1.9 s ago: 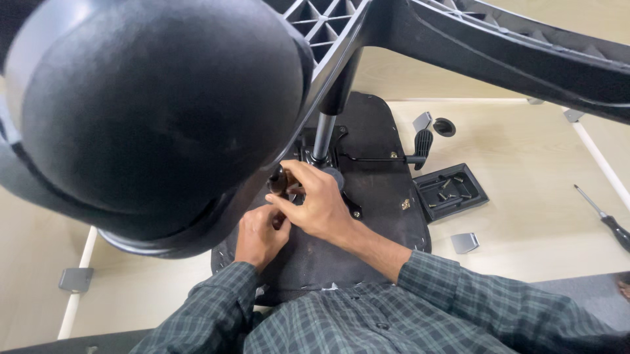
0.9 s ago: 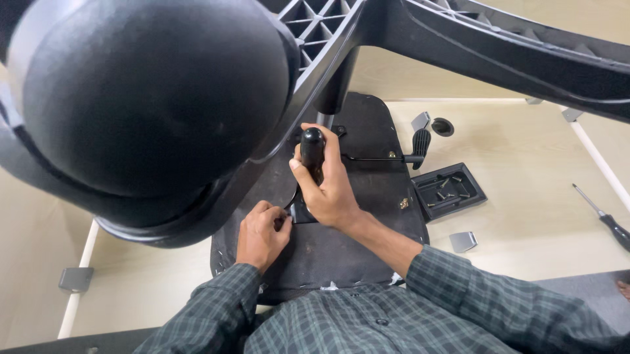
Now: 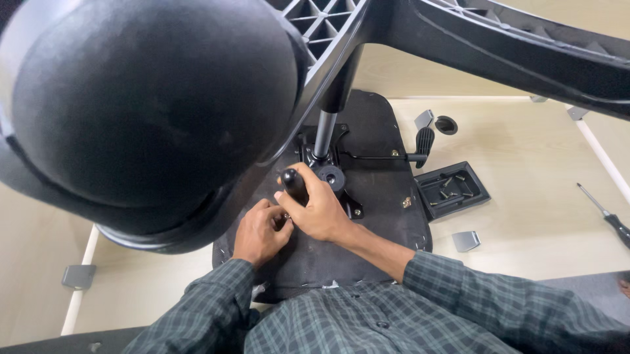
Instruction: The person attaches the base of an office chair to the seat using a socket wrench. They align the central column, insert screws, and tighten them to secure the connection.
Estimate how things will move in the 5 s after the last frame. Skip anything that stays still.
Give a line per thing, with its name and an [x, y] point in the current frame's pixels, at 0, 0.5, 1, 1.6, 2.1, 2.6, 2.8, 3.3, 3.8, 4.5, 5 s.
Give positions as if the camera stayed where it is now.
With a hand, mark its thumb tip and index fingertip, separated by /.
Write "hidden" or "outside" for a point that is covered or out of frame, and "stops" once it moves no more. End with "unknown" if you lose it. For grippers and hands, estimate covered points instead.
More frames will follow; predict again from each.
black-handled screwdriver: [294, 187] [299, 158] [294, 166] [290, 172] [283, 174] [291, 166] [298, 165] [298, 165] [281, 173] [279, 173] [286, 173]
right hand: [279, 196]/[284, 184] [283, 166]/[293, 154] [277, 174]/[287, 164] [283, 191]/[282, 169] [270, 192]/[277, 167] [287, 186]/[280, 161] [292, 185]/[289, 162] [289, 183]/[288, 162] [276, 192]/[275, 155] [272, 192]/[260, 163] [278, 184]/[268, 148]

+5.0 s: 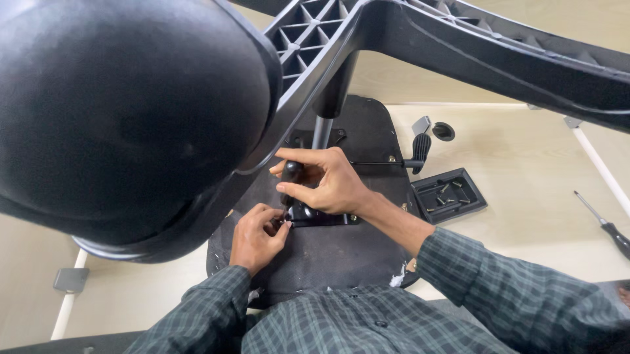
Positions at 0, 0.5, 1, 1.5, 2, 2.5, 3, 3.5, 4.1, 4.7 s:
black-handled screwdriver: [290, 177] [295, 175] [295, 168] [293, 169] [291, 169] [293, 173] [299, 165] [307, 185] [297, 221] [292, 218]
right hand: [283, 187]/[273, 152] [275, 183]/[275, 162] [282, 180]/[279, 157] [287, 181]/[288, 153] [286, 185]/[288, 152] [282, 186]/[284, 154] [298, 167]/[287, 140] [281, 192]/[280, 179] [296, 228]/[288, 213] [285, 223]/[282, 210]

